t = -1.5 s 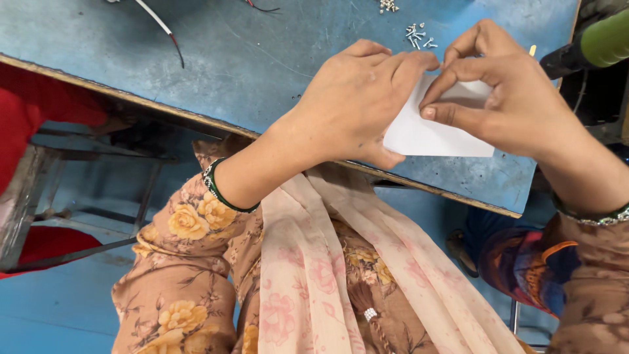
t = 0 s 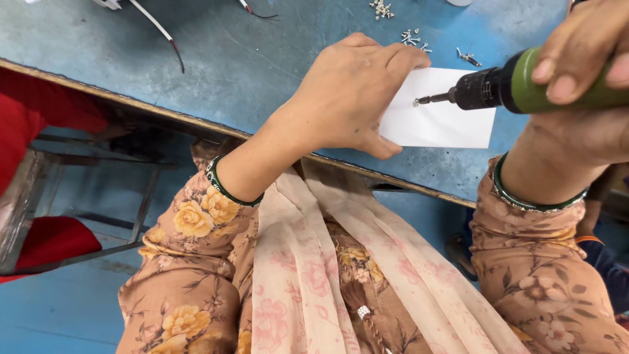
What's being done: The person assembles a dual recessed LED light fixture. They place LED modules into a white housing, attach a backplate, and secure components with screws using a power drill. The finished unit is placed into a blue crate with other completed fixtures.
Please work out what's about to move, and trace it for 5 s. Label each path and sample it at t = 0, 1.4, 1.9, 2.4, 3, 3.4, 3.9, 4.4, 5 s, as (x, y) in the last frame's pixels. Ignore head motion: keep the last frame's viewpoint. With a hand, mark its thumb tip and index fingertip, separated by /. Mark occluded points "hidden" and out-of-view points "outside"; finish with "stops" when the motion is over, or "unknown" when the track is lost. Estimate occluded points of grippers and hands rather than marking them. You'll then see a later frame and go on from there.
white square panel light: (440, 110) (443, 110) (423, 93) (408, 111) (334, 70) (376, 114) (376, 133) (377, 137) (390, 138)
green electric screwdriver: (550, 81) (530, 88) (530, 51) (562, 36) (564, 48) stops
small silver screw: (417, 102) (420, 104) (407, 85) (376, 107) hidden hidden hidden hidden hidden
left hand: (394, 142)/(422, 60) (400, 141)/(426, 54) (387, 117)/(408, 40) (368, 140)/(391, 70) (293, 144)/(293, 108) (284, 176)/(236, 43) (351, 166)/(387, 78) (355, 159)/(393, 80) (352, 162)/(381, 87)
right hand: outside/(611, 78) (624, 66)/(589, 85) outside/(548, 1) (613, 51)/outside (411, 155)/(433, 71) (405, 154)/(423, 88) (387, 164)/(402, 98) (385, 168)/(402, 98) (440, 57)/(432, 47)

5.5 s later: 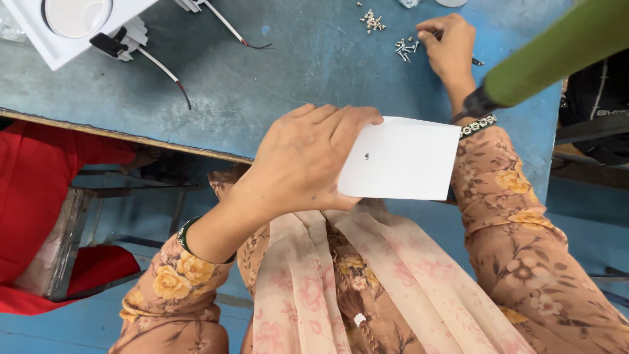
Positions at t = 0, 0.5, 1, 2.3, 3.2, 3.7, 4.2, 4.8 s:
white square panel light: (393, 157) (394, 158) (382, 154) (397, 146) (389, 134) (397, 134) (401, 132) (401, 131)
green electric screwdriver: (550, 57) (550, 57) (550, 57) (550, 57) (575, 47) (546, 75) (480, 92) (451, 100)
small silver screw: (418, 39) hidden hidden (381, 131) (363, 130) (370, 128) (387, 116) (383, 116)
left hand: (357, 188)/(372, 115) (360, 179)/(374, 120) (352, 180)/(371, 109) (368, 170)/(380, 74) (355, 166)/(376, 70) (362, 165)/(380, 80) (368, 162)/(385, 74) (367, 157)/(380, 74)
right hand: (421, 33)/(421, 23) (517, 0)/(506, 0) (459, 140)/(460, 131) (391, 136)/(386, 121) outside/(628, 29) (611, 44)/(571, 41) (618, 76)/(564, 65) (577, 89)/(524, 66)

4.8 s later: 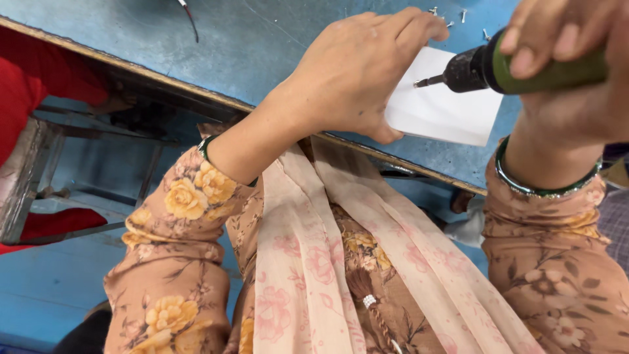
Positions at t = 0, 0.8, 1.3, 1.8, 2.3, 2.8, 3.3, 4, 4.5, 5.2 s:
white square panel light: (440, 101) (448, 102) (440, 85) (417, 85) (379, 142) (468, 220) (604, 192) (564, 7) (559, 1) outside
green electric screwdriver: (531, 63) (535, 51) (568, 10) (614, 39) outside outside outside outside (474, 38) (578, 39)
small silver screw: (415, 86) (422, 87) (422, 64) (398, 67) hidden hidden hidden hidden hidden hidden
left hand: (393, 127)/(437, 30) (404, 125)/(443, 33) (405, 104)/(440, 12) (363, 110)/(417, 23) (339, 176)/(329, 79) (434, 233)/(446, 168) (469, 119)/(461, 1) (448, 98)/(445, 75) (421, 111)/(423, 84) (465, 124)/(473, 88)
right hand: outside/(583, 50) (626, 10)/(580, 33) outside outside (454, 216)/(442, 147) (479, 245)/(467, 206) (588, 238)/(600, 202) outside outside (626, 50)/(601, 44)

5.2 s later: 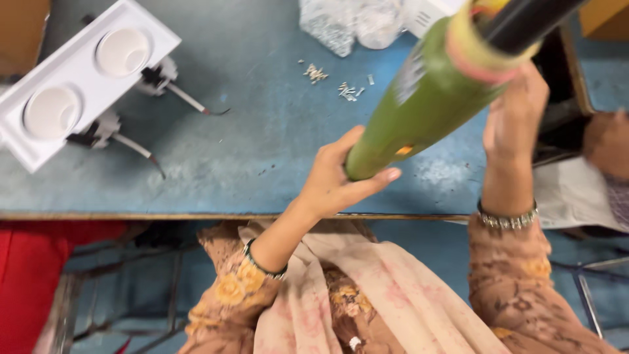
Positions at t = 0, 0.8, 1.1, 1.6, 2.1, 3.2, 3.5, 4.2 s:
green electric screwdriver: (428, 98) (480, 92) (489, 85) (458, 83) stops
white dual recessed light fixture: (86, 84) (86, 84) (86, 84) (103, 80) (101, 76) (182, 180) (294, 195) (320, 196)
left hand: (395, 175)/(390, 143) (122, 86)/(149, 95) (182, 93)/(175, 93) (121, 144)/(77, 114) (128, 156)/(95, 118) (109, 237)/(125, 185) (229, 229)/(241, 201) (255, 232)/(272, 217)
right hand: (514, 64)/(497, 62) (501, 84)/(484, 76) (512, 123)/(516, 106) (257, 118)/(257, 112) (203, 86)/(160, 54) (300, 130)/(289, 126) (351, 149)/(352, 143) (358, 148)/(344, 151)

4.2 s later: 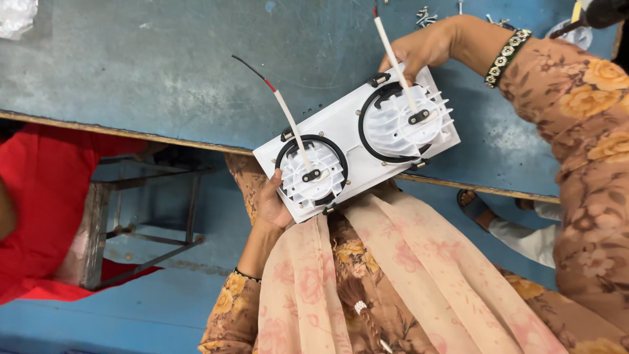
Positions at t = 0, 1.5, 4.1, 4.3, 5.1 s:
white dual recessed light fixture: (354, 146) (336, 139) (282, 72) (282, 72) (290, 56)
left hand: (278, 171)/(296, 157) (268, 201)/(265, 156) unknown
right hand: (404, 94)/(386, 95) (429, 101)/(401, 93) (411, 34)/outside (380, 106)/(391, 66) (298, 107)/(265, 86)

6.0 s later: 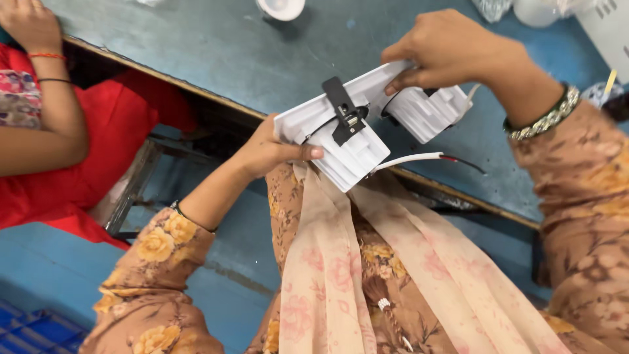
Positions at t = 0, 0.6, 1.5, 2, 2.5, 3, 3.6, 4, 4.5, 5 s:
white dual recessed light fixture: (369, 108) (389, 156) (395, 160) (394, 158) (389, 178) (385, 161) (388, 165) (384, 190) (376, 182) (388, 172)
left hand: (318, 154)/(325, 125) (328, 180)/(341, 167) (325, 210)/(349, 201) (326, 209)/(346, 198) (316, 212)/(340, 202) (323, 215)/(342, 203) (323, 224)/(343, 212) (310, 237)/(326, 229) (307, 222)/(329, 210) (319, 213)/(338, 200)
right hand: (395, 90)/(396, 68) (379, 106)/(375, 90) (356, 222)/(369, 163) (354, 224)/(370, 159) (383, 228)/(408, 168) (346, 226)/(369, 164) (344, 229)/(370, 160) (399, 224)/(420, 176) (498, 115)/(500, 116) unknown

